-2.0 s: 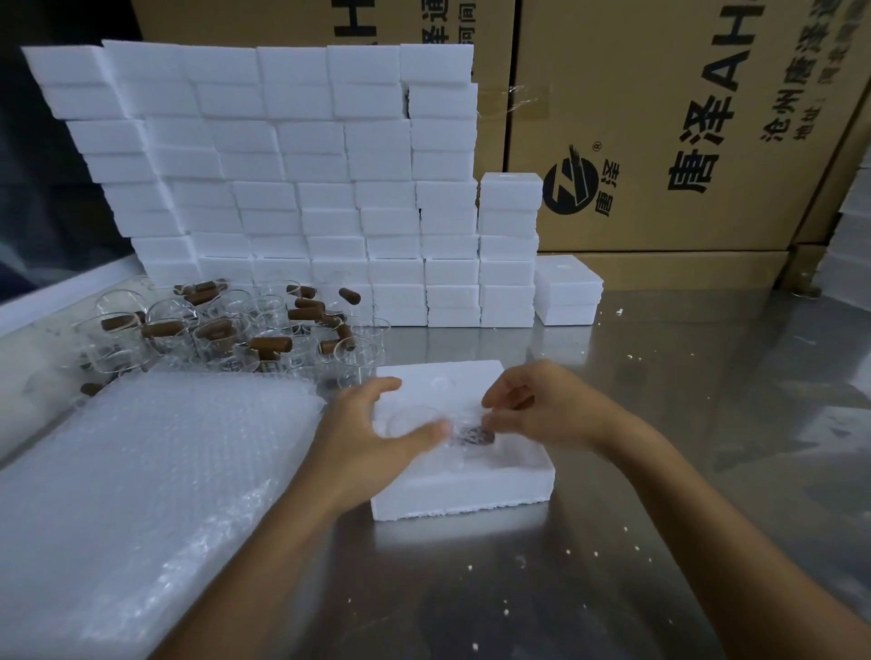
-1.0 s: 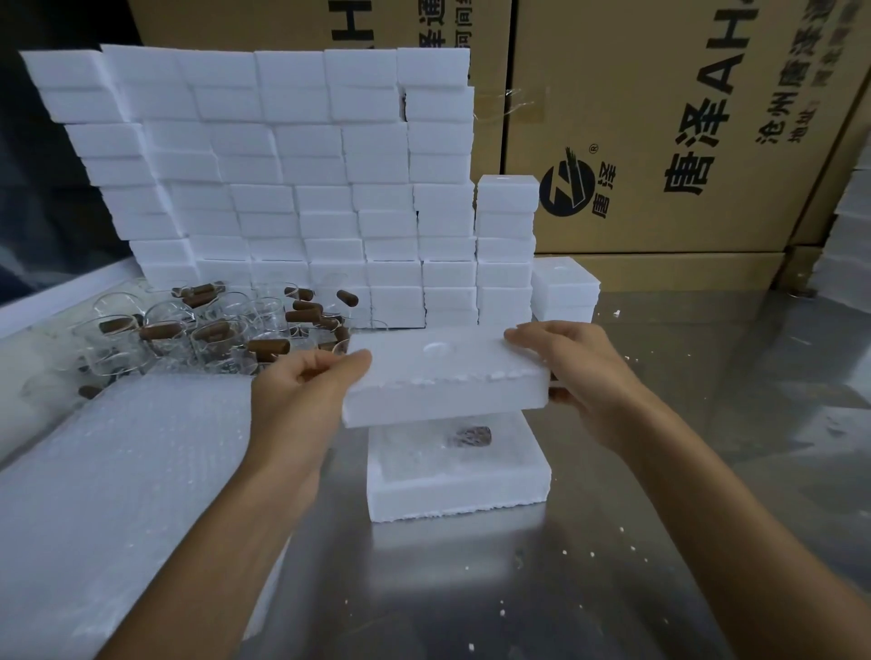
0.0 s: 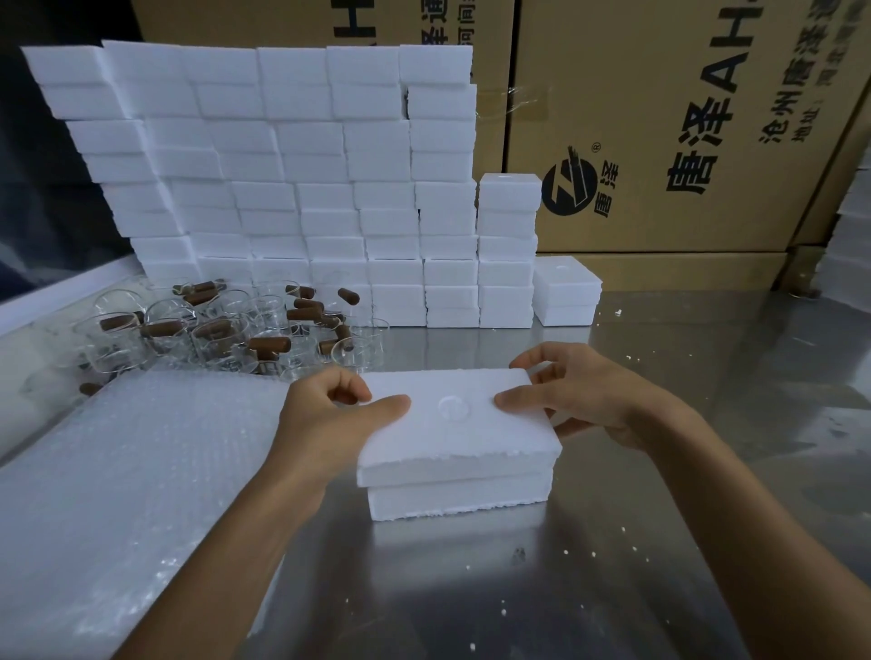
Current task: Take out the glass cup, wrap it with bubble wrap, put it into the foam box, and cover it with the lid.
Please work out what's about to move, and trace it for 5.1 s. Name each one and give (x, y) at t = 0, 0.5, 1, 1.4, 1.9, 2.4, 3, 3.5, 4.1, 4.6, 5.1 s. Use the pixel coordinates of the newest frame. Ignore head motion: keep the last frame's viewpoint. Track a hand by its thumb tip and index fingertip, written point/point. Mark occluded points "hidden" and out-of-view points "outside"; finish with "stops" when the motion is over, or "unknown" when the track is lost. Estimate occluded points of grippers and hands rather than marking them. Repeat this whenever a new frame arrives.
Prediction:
white foam box lid: (456, 423) (466, 416) (454, 423) (453, 419) (447, 417) (444, 414) (446, 416) (448, 415) (465, 387) (458, 381) (456, 385)
white foam box base: (460, 495) (460, 495) (454, 489) (454, 487) (453, 486) (447, 482) (449, 484) (446, 484) (455, 450) (443, 439) (442, 441)
left hand: (406, 399)/(368, 404) (411, 394)/(390, 386) (400, 411)/(383, 398) (396, 399)/(381, 393) (439, 476)/(393, 403) (395, 459)/(381, 390) (399, 481)/(379, 388) (389, 456)/(379, 376) (399, 416)/(386, 397) (395, 389)/(386, 370) (433, 377)/(392, 374)
right hand: (496, 400)/(506, 373) (502, 390)/(514, 372) (489, 392)/(504, 372) (487, 388)/(495, 371) (489, 474)/(481, 363) (489, 478)/(480, 367) (497, 478)/(482, 370) (494, 477)/(483, 373) (505, 458)/(504, 364) (489, 450)/(507, 362) (486, 453)/(509, 358)

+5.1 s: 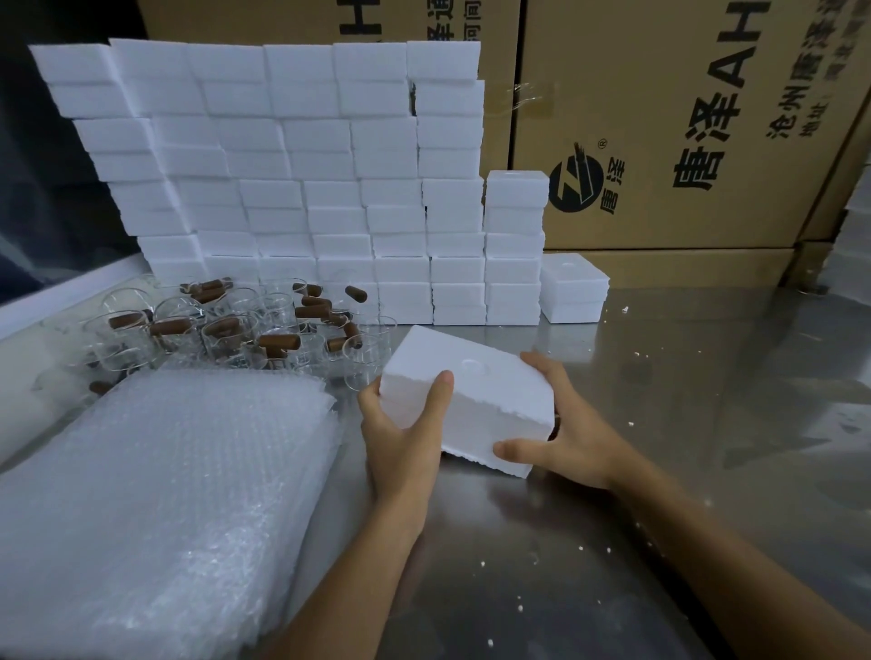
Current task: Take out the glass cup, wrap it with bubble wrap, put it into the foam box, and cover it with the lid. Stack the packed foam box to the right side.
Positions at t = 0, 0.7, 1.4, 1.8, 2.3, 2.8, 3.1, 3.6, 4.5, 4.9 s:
white foam box lid: (468, 381) (443, 376) (444, 380) (567, 311) (626, 254) (582, 237) (582, 232) (578, 231) (589, 227) (589, 227)
white foam box base: (461, 435) (441, 428) (442, 433) (542, 343) (606, 283) (577, 266) (576, 260) (571, 258) (588, 259) (588, 259)
left hand: (445, 373)/(403, 371) (405, 364)/(384, 367) (396, 353)/(384, 364) (423, 396)/(430, 408) (439, 403)/(440, 423) (444, 398)/(443, 415) (455, 389)/(448, 401) (444, 401)/(446, 408) (446, 403)/(443, 422) (447, 404)/(442, 422)
right hand: (499, 450)/(520, 354) (490, 446)/(503, 354) (482, 442)/(490, 368) (571, 387)/(610, 326) (621, 327)/(654, 271) (605, 295)/(602, 243) (581, 291)/(592, 236) (581, 281)/(588, 231) (575, 236)/(583, 189) (504, 250)/(507, 170)

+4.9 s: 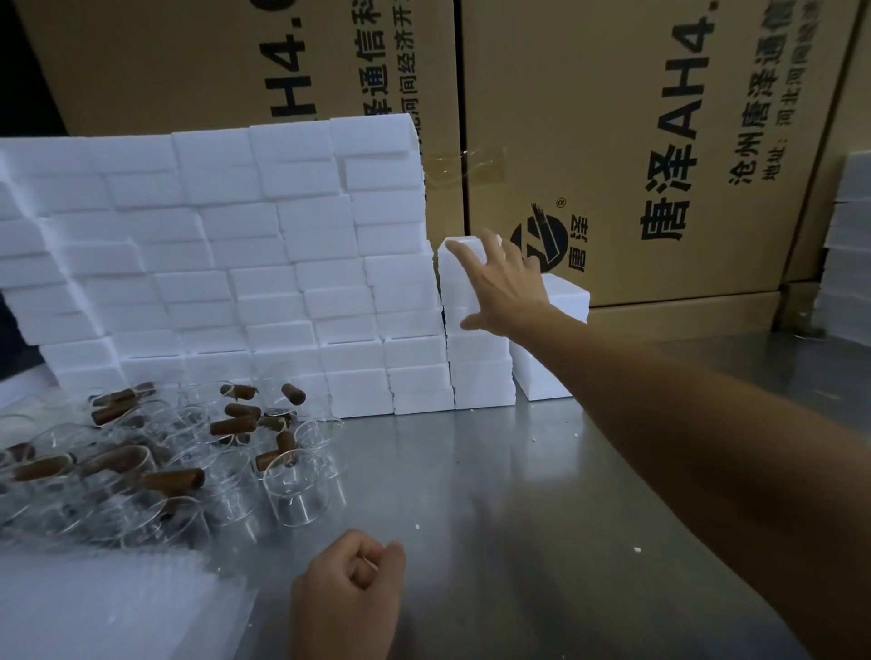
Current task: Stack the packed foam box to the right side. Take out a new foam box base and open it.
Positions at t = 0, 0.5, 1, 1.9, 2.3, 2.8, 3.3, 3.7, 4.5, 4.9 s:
white foam box lid: (465, 259) (468, 257) (469, 256) (532, 263) (460, 511) (389, 612) outside outside (349, 649) outside
white foam box base: (465, 297) (467, 294) (468, 293) (512, 306) (449, 532) (415, 632) outside outside outside outside
left hand: (397, 545)/(387, 579) (400, 548)/(387, 584) (401, 547)/(386, 587) (390, 548)/(381, 583) (307, 567)/(318, 564) (314, 560)/(311, 568) (311, 585)/(309, 597) (316, 595)/(337, 602) (311, 577)/(293, 555) (320, 582)/(318, 554)
right hand: (464, 327)/(456, 241) (489, 302)/(470, 247) (488, 294)/(478, 233) (542, 364)/(601, 266) (528, 595)/(563, 473) (515, 645)/(510, 507) outside/(505, 519) (485, 637)/(473, 574) (485, 557)/(484, 529) (479, 561)/(470, 514)

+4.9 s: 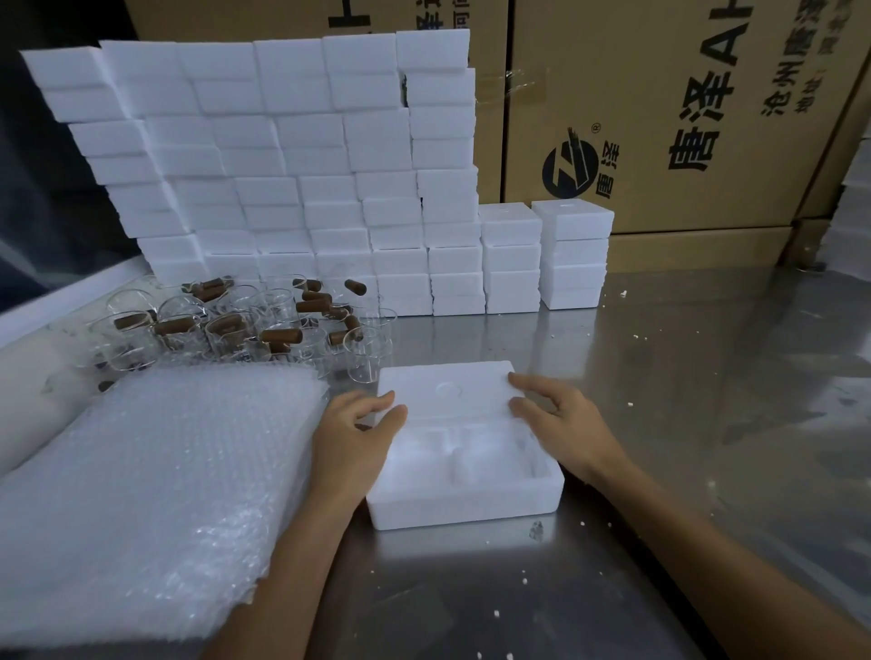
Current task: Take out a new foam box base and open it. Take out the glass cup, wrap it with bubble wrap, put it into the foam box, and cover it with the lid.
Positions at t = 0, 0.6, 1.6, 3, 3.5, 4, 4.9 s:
white foam box lid: (450, 392) (430, 402) (445, 381) stops
glass cup with wooden handle: (365, 354) (365, 354) (366, 348) (443, 331) (451, 337) (465, 329) (508, 286)
bubble wrap sheet: (162, 490) (162, 490) (162, 490) (162, 490) (162, 490) (153, 500) (343, 388)
left hand: (399, 403)/(394, 389) (408, 404)/(397, 396) (411, 404)/(405, 403) (463, 393)/(435, 316) (345, 353)/(312, 321) (261, 373)/(263, 390) (427, 387)/(416, 411)
right hand: (513, 398)/(506, 371) (501, 393)/(500, 403) (355, 358)/(374, 361) (409, 346)/(454, 333) (440, 392)/(427, 292) (448, 391)/(449, 302) (476, 334)/(491, 259)

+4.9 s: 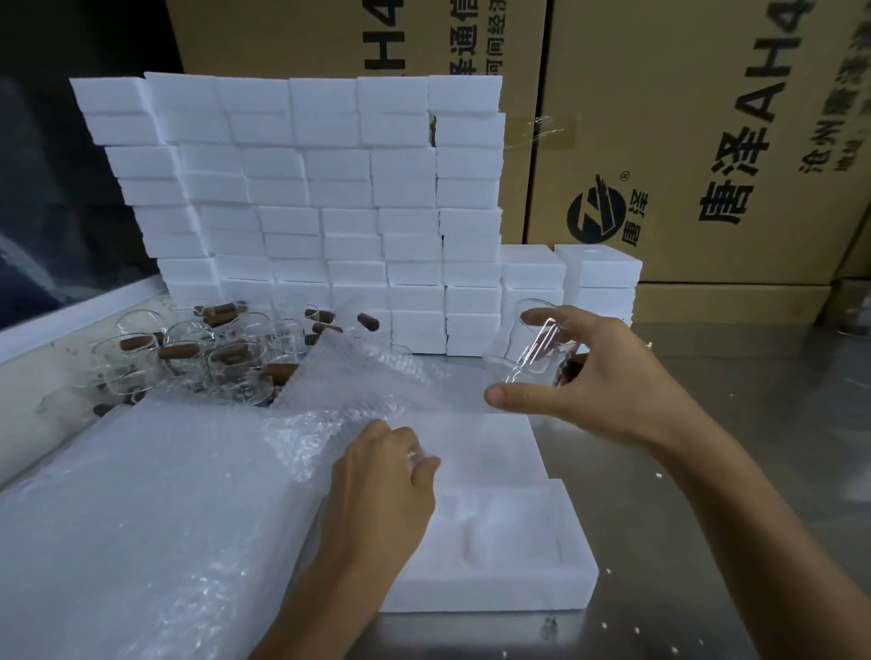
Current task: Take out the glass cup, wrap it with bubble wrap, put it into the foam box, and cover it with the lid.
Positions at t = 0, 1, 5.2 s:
glass cup with wooden handle: (531, 343) (501, 351) (381, 411)
bubble wrap sheet: (347, 422) (295, 477) (447, 410)
left hand: (434, 443)/(419, 471) (374, 445)/(407, 420) (395, 367)/(398, 353)
right hand: (492, 398)/(512, 309) (484, 341)/(487, 349) (484, 367)/(460, 361)

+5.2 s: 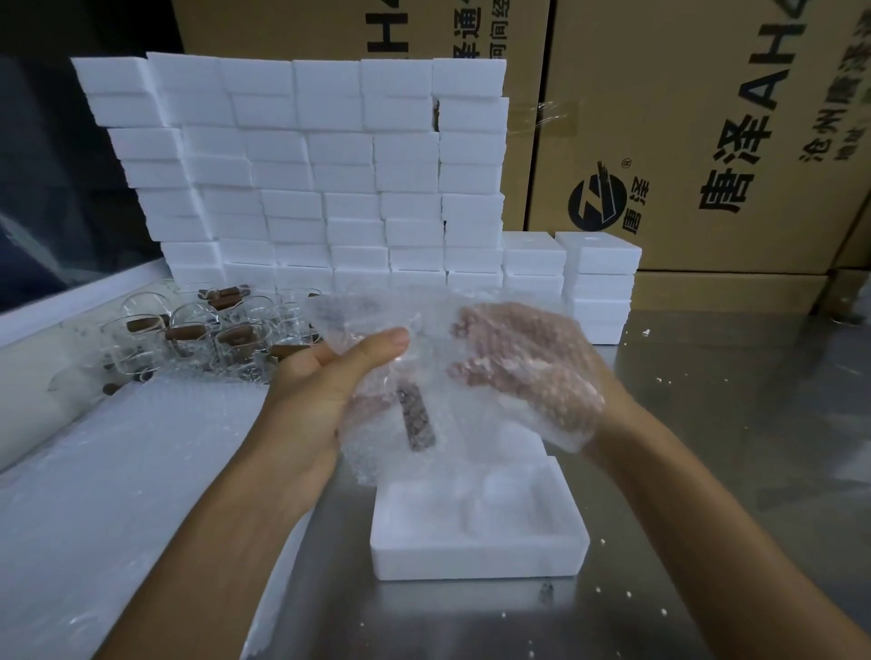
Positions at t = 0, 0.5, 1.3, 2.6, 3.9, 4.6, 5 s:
glass cup with wooden handle: (388, 385) (409, 357) (456, 403) (440, 410) (455, 382) (436, 399) (443, 414)
bubble wrap sheet: (456, 374) (446, 319) (474, 335) (438, 378) (474, 364) (440, 383) (446, 410)
left hand: (402, 342)/(404, 331) (411, 326)/(411, 322) (451, 342)/(462, 349) (396, 325)/(426, 322) (496, 377)/(459, 338) (491, 411)/(423, 365) (494, 432)/(437, 400)
right hand: (487, 346)/(464, 339) (455, 351)/(440, 366) (523, 338)/(523, 382) (491, 355)/(538, 419) (540, 308)/(527, 380) (474, 377)/(435, 391) (427, 427)/(468, 458)

